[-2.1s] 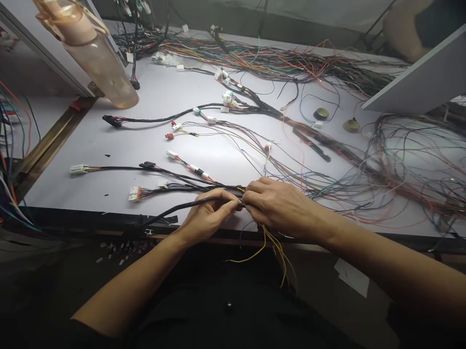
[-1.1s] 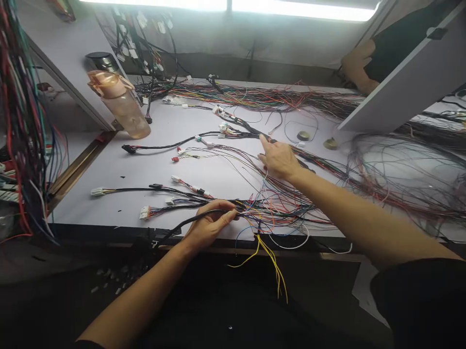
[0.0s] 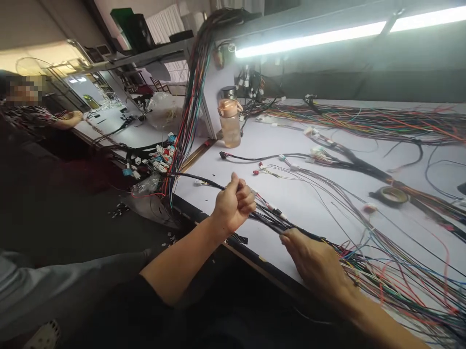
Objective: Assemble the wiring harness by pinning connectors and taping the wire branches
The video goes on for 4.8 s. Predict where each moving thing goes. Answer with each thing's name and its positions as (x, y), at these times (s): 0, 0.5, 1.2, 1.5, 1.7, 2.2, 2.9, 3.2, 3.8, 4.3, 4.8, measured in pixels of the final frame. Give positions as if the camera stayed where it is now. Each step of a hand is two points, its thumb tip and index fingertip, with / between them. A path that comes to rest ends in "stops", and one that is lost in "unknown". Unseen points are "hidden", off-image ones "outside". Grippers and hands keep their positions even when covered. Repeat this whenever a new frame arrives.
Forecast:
wiring harness with black taped branches and yellow wires: (299, 236) (301, 240) (318, 241) (311, 238) (311, 239) (308, 238) (308, 238) (308, 237) (308, 235) (307, 231) (315, 219)
left hand: (232, 170)/(241, 186) (212, 160)/(221, 171) (207, 163)/(209, 165) (195, 172)/(201, 172) (196, 177)/(199, 174) (189, 174)/(196, 177) (196, 188)/(197, 183) (198, 190)/(196, 190) (214, 190)/(218, 183) (218, 192)/(221, 184) (257, 237)/(268, 227)
right hand: (283, 238)/(286, 247) (281, 251)/(289, 262) (293, 244)/(296, 253) (293, 250)/(290, 246) (294, 253)/(289, 251) (295, 256)/(291, 250) (296, 257)/(290, 250) (296, 257)/(290, 249) (301, 238)/(300, 220) (301, 226)/(299, 227) (305, 211)/(303, 213)

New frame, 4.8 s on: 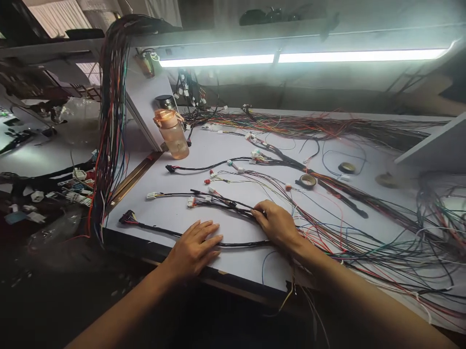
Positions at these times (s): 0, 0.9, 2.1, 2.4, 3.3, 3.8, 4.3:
wiring harness with black taped branches and yellow wires: (262, 217) (276, 225) (266, 222) stops
left hand: (215, 252)/(224, 237) (239, 246)/(245, 224) (252, 246)/(251, 227) (251, 244)/(249, 218) (247, 241)/(245, 217) (253, 211)/(257, 200) (268, 162)/(271, 148)
right hand: (254, 212)/(253, 214) (286, 218)/(280, 219) (270, 222)/(263, 217) (271, 220)/(266, 216) (269, 219)/(262, 216) stops

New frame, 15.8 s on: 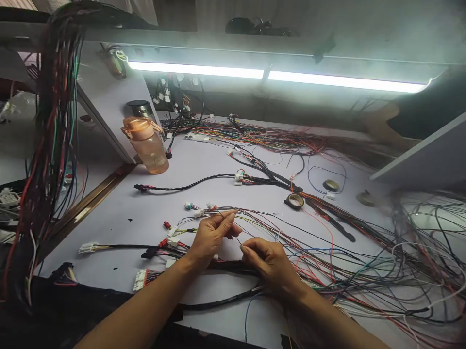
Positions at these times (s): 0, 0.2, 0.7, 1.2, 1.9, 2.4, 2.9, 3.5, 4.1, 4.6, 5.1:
wiring harness with black taped branches and yellow wires: (248, 269) (248, 269) (248, 269) (248, 269) (248, 269) (248, 269) (267, 277) (258, 281) (243, 274) (260, 292) (275, 291)
white and red connector with thin wire: hidden hidden (212, 211) (210, 210) (211, 211) (210, 209) (209, 213) outside (214, 281) (206, 248) (200, 237)
left hand: (236, 214)/(239, 212) (226, 207)/(235, 209) (226, 205)/(236, 211) (227, 205)/(237, 213) (227, 206)/(237, 214) (227, 205)/(235, 210) (227, 208)/(236, 212) (233, 348)/(254, 324) (224, 272)/(233, 260) (220, 244)/(223, 263) (220, 241)/(218, 239)
right hand: (243, 248)/(243, 256) (244, 248)/(242, 255) (254, 185)/(252, 174) (254, 170)/(255, 173) (250, 178)/(253, 178) (262, 187)/(259, 180) (269, 306)/(260, 260) (261, 282)/(259, 283) (249, 268)/(247, 271) (265, 287)/(259, 270) (321, 252)/(308, 242)

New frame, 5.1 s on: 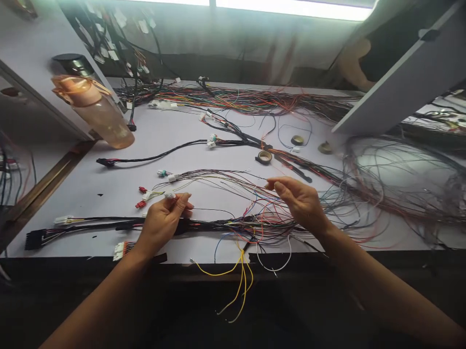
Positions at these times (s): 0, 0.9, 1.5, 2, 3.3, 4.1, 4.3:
white and red connector with thin wire: (170, 197) (174, 185) (165, 185) (168, 184) (164, 185) (168, 186) (170, 185)
left hand: (190, 197)/(192, 199) (193, 190)/(192, 191) (184, 191)/(184, 190) (187, 190)/(185, 189) (182, 186)/(181, 187) (187, 188)/(185, 188) (189, 187)/(187, 187)
right hand: (274, 188)/(266, 184) (254, 197)/(253, 198) (252, 188)/(256, 193) (248, 199)/(251, 205) (319, 195)/(318, 197) (296, 233)/(292, 196) (302, 204)/(315, 172)

